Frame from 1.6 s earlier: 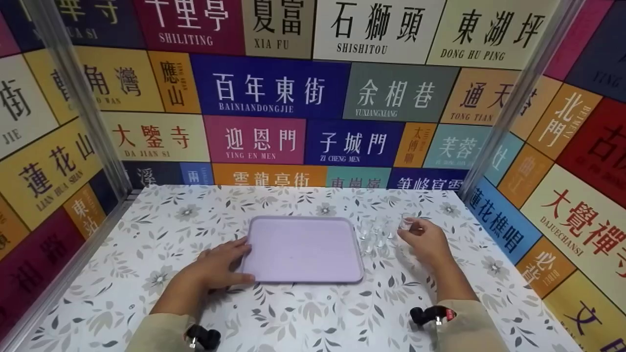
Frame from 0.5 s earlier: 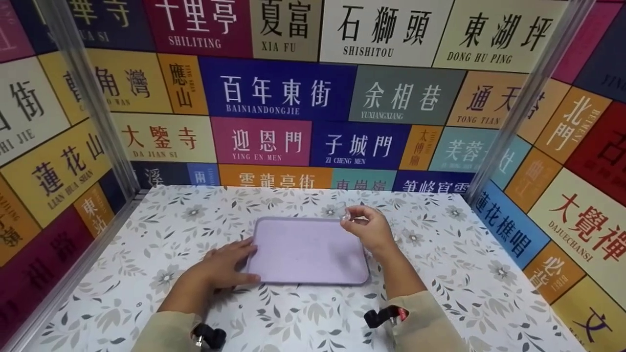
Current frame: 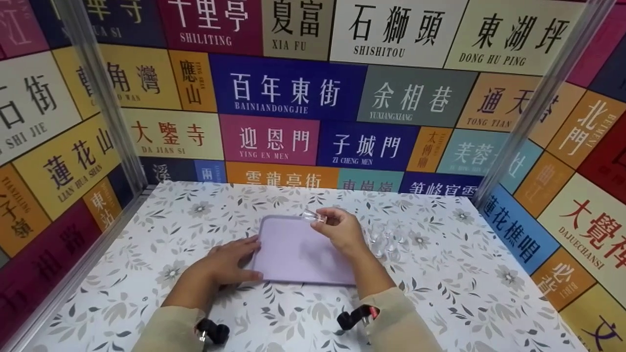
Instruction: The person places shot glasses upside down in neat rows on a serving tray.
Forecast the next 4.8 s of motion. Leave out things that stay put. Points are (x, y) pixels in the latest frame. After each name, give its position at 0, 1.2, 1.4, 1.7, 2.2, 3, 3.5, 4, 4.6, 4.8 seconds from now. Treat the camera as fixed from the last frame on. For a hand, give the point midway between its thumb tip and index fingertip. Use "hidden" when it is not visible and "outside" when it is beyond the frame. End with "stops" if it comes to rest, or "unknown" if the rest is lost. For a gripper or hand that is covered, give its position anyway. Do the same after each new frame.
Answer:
clear shot glass: (312, 216) (276, 250) (274, 252) stops
right hand: (321, 213) (281, 238) (277, 242) (274, 244) (299, 229) (381, 211) (410, 210) (412, 221) (406, 231) (408, 229)

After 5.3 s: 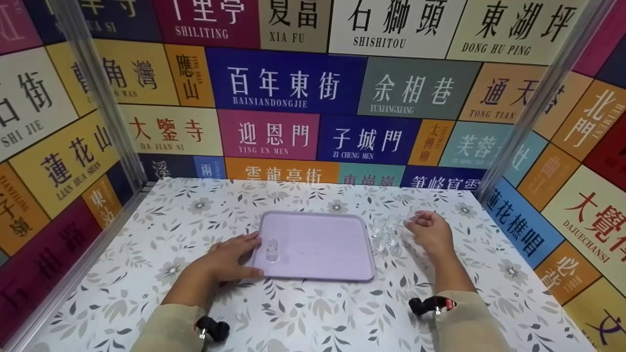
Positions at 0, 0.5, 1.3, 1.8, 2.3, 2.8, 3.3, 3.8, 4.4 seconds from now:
clear shot glass: (410, 220) (404, 203) (346, 202) (305, 213) (289, 228) (286, 236) stops
right hand: (415, 213) (408, 197) (348, 197) (313, 207) (293, 220) (291, 228) (296, 222) (321, 211) (361, 206)

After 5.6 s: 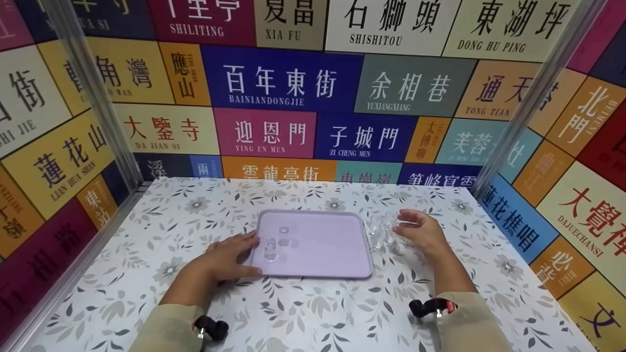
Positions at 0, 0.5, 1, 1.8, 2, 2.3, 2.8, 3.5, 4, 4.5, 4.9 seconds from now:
clear shot glass: (391, 241) (391, 241) (389, 237) (397, 218) (393, 212) (383, 206) (351, 203) (310, 220) (301, 236) (298, 245) (298, 246)
right hand: (402, 215) (398, 224) (394, 233) (400, 214) (396, 207) (386, 201) (358, 203) (314, 213) (305, 226) (302, 235) (313, 220)

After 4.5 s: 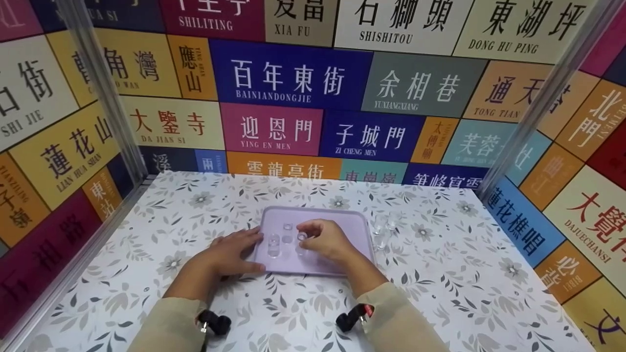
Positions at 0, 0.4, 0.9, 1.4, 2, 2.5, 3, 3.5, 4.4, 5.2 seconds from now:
clear shot glass: (390, 224) (390, 224) (390, 224) (390, 224) (390, 224) (390, 225) (394, 218) (395, 202) (356, 193) (332, 202)
right hand: (306, 232) (318, 218) (371, 194) (397, 194) (400, 209) (395, 219) (398, 218) (400, 200) (362, 193) (335, 196)

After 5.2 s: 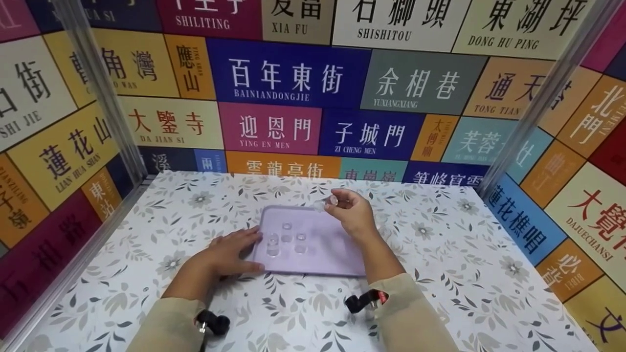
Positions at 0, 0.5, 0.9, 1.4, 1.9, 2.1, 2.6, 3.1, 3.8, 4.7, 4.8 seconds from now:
clear shot glass: (331, 201) (317, 221) (312, 229) stops
clear shot glass: (380, 239) (380, 239) (380, 239) (380, 239) (380, 239) (380, 239) (380, 239) (380, 239) (380, 238) (380, 223) (380, 222)
right hand: (334, 195) (321, 212) (318, 220) (322, 213) (356, 204) (372, 202) (390, 208) (390, 227) (386, 236) (387, 219) (387, 217)

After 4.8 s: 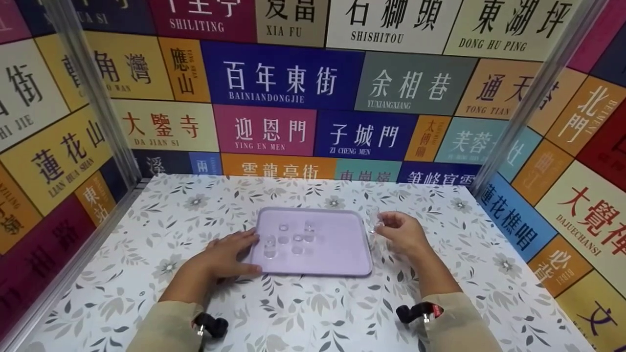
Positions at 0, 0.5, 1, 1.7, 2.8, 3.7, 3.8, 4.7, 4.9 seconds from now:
clear shot glass: (376, 222) (362, 213) (347, 212) (328, 230) (323, 244) stops
right hand: (382, 217) (372, 209) (354, 207) (332, 222) (342, 218) (382, 206) (382, 210) (377, 221) (380, 217)

